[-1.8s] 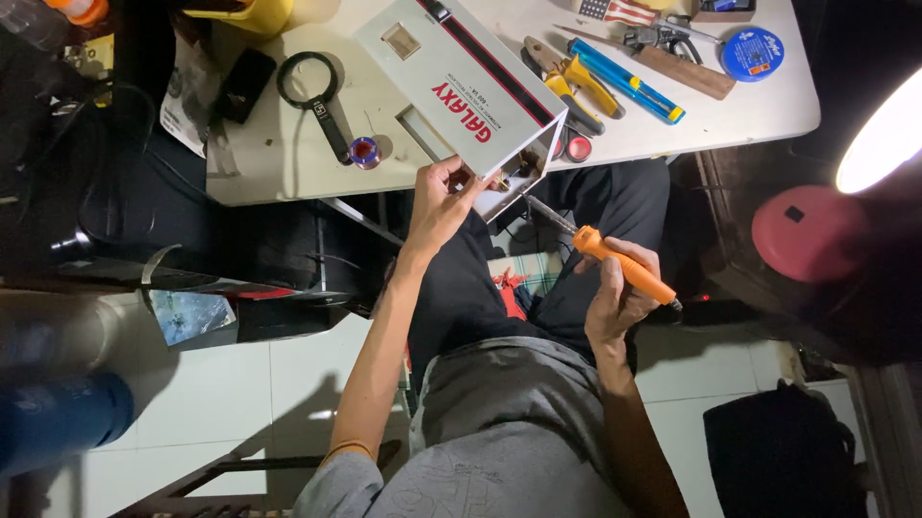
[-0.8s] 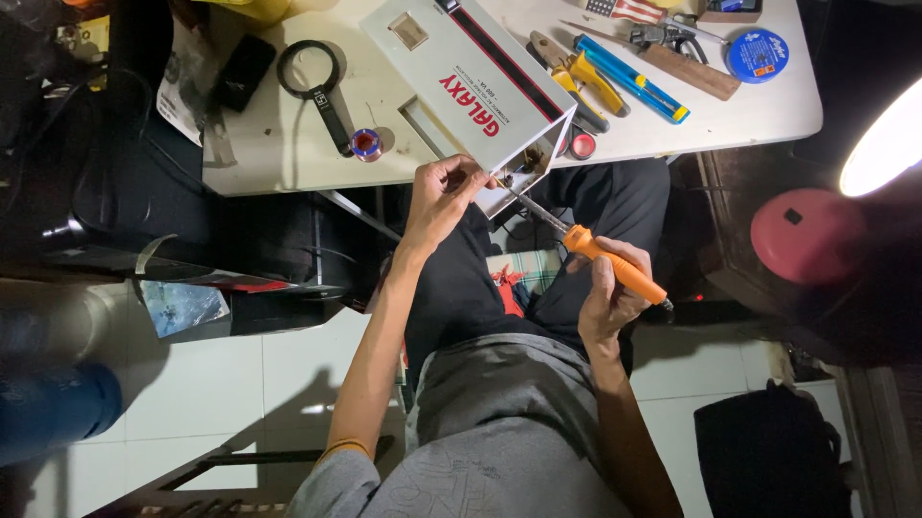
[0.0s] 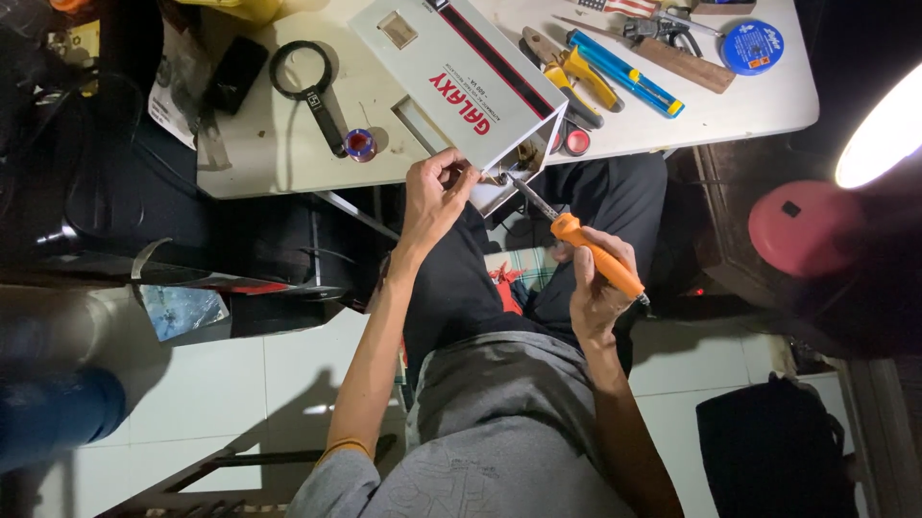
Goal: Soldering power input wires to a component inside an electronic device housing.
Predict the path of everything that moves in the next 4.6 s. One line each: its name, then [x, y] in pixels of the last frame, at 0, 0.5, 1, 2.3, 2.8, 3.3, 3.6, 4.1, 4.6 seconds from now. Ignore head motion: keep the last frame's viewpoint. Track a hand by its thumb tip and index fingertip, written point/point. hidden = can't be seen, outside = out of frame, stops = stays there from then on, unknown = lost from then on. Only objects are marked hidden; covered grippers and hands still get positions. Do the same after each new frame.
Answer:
orange-handled soldering iron: [576, 236] [578, 235] [575, 236] [578, 243] [581, 241] [571, 244] [569, 241] [572, 239] [658, 193]
right hand: [590, 245]/[591, 228] [581, 242]/[584, 227] [585, 244]/[585, 229] [584, 252]/[585, 234] [588, 247]/[590, 229] [576, 249]/[577, 235] [578, 246]/[581, 231] [580, 245]/[581, 228] [673, 206]/[677, 182]

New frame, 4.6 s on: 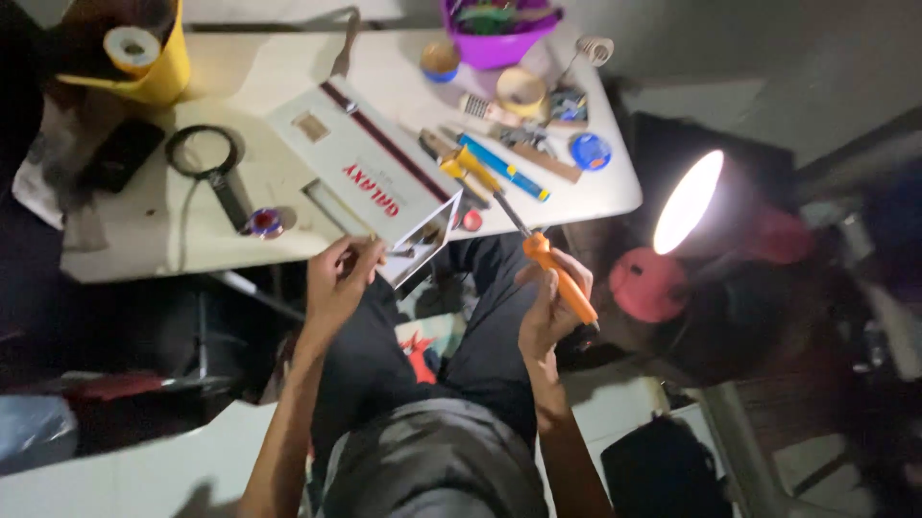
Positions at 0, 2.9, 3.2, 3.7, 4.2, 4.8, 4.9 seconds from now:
left hand: [380, 245]/[381, 262] outside outside outside unknown
right hand: [557, 269]/[557, 250] [552, 224]/[554, 211] [539, 251]/[536, 234] [516, 268]/[516, 256] [481, 289]/[477, 279] [246, 348]/[251, 267] [200, 315]/[211, 228]

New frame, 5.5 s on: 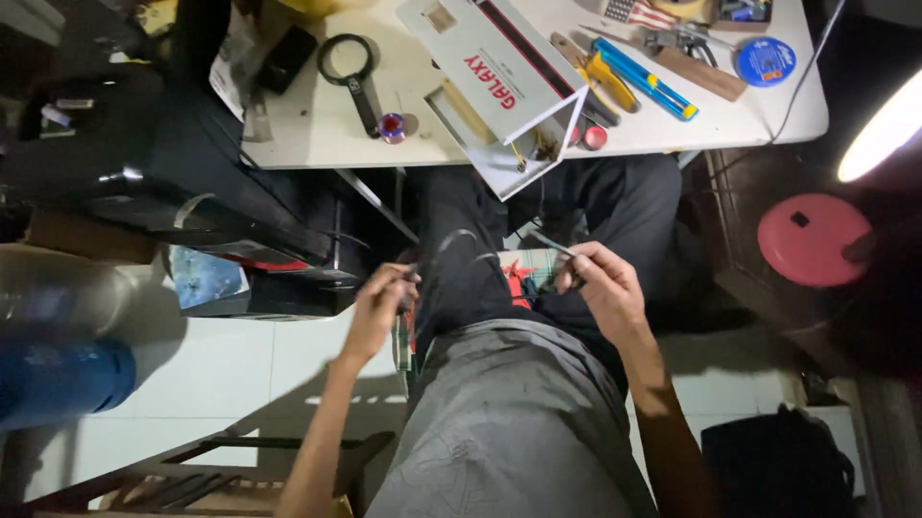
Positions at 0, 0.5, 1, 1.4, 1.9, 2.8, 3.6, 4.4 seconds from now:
black power cord with plug: [449, 266] [457, 257] [468, 255] [465, 266] [453, 255] stops
left hand: [401, 283]/[412, 272] [439, 283]/[435, 268] [449, 264]/[459, 258] [376, 255]/[384, 233] [539, 242]/[538, 239] [543, 246]/[546, 241] [535, 241]/[538, 241] [530, 221]/[531, 222]
right hand: [579, 258]/[564, 252] [580, 263]/[569, 258] [588, 253]/[577, 250] [582, 252]/[571, 250] [540, 270]/[537, 259] [545, 224]/[549, 213] [549, 231]/[553, 242] [539, 220]/[538, 222]

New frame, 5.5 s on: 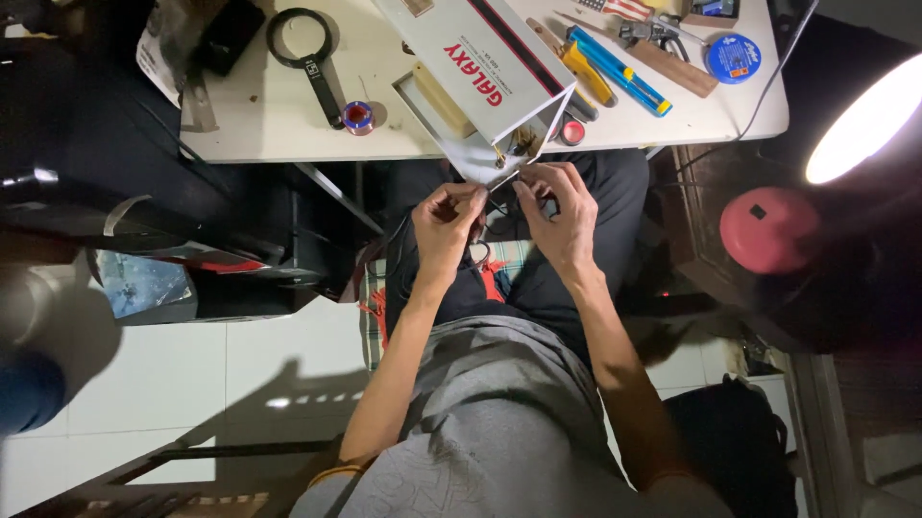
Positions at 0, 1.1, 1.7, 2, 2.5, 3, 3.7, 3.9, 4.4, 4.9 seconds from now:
left hand: [489, 195]/[485, 194] [493, 210]/[496, 207] [493, 210]/[500, 204] [503, 203]/[499, 202] [504, 195]/[502, 195] [494, 172]/[490, 174] [506, 165]/[502, 164] [508, 162]/[503, 161] [505, 164]/[501, 162] [489, 165]/[500, 163]
right hand: [519, 182]/[524, 171] [513, 207]/[508, 200] [511, 205]/[510, 193] [523, 191]/[519, 201] [503, 218]/[505, 219] [513, 174]/[520, 162] [515, 166]/[522, 161] [517, 168]/[522, 165] [526, 167]/[519, 162] [518, 166]/[511, 166]

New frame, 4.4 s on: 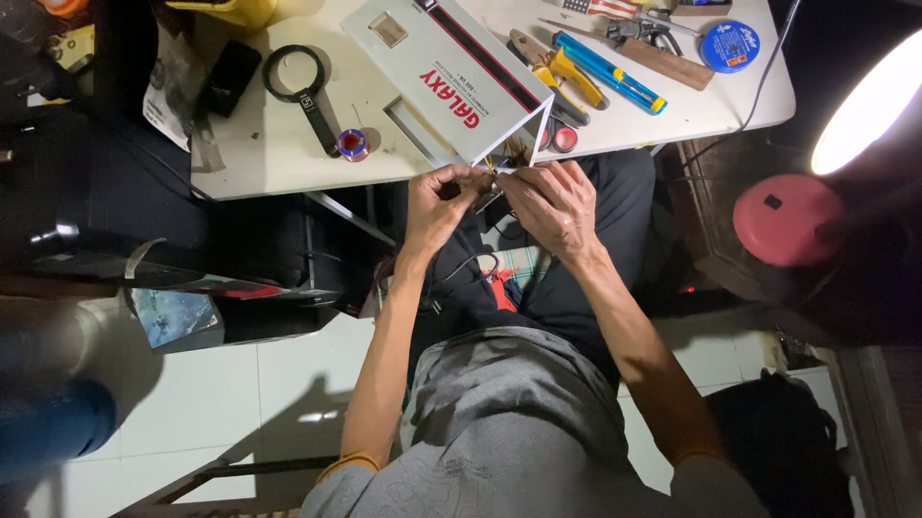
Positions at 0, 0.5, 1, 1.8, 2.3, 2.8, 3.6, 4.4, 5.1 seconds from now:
right hand: [509, 184]/[501, 180] [500, 184]/[494, 184] [504, 187]/[493, 182] [502, 173]/[503, 173] [500, 183]/[501, 174] [503, 183]/[510, 171] [499, 185]/[507, 177] [496, 180]/[500, 172] [494, 181]/[509, 161]

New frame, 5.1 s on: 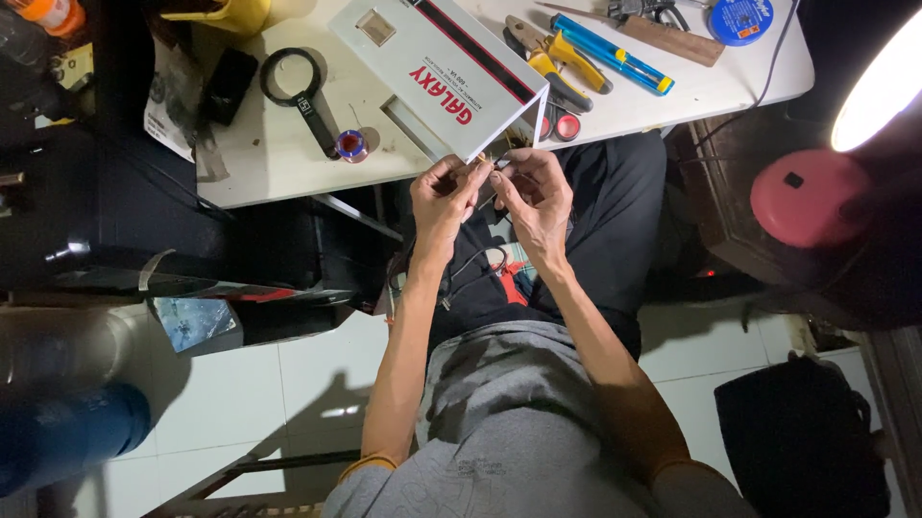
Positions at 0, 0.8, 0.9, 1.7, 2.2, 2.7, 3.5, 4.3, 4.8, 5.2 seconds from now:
left hand: [491, 169]/[487, 171] [484, 165]/[481, 169] [479, 163]/[481, 164] [488, 169]/[479, 173] [483, 169]/[476, 168] [480, 175]/[478, 174] [482, 170]/[473, 168] [478, 179]/[468, 174] [483, 181]/[478, 170] [479, 174]/[479, 171]
right hand: [493, 176]/[508, 155] [493, 182]/[494, 174] [493, 183]/[494, 176] [493, 188]/[494, 185] [494, 178]/[497, 165] [500, 181]/[490, 176] [497, 191]/[500, 183] [492, 182]/[501, 178] [490, 174]/[496, 170] [491, 175]/[496, 179]

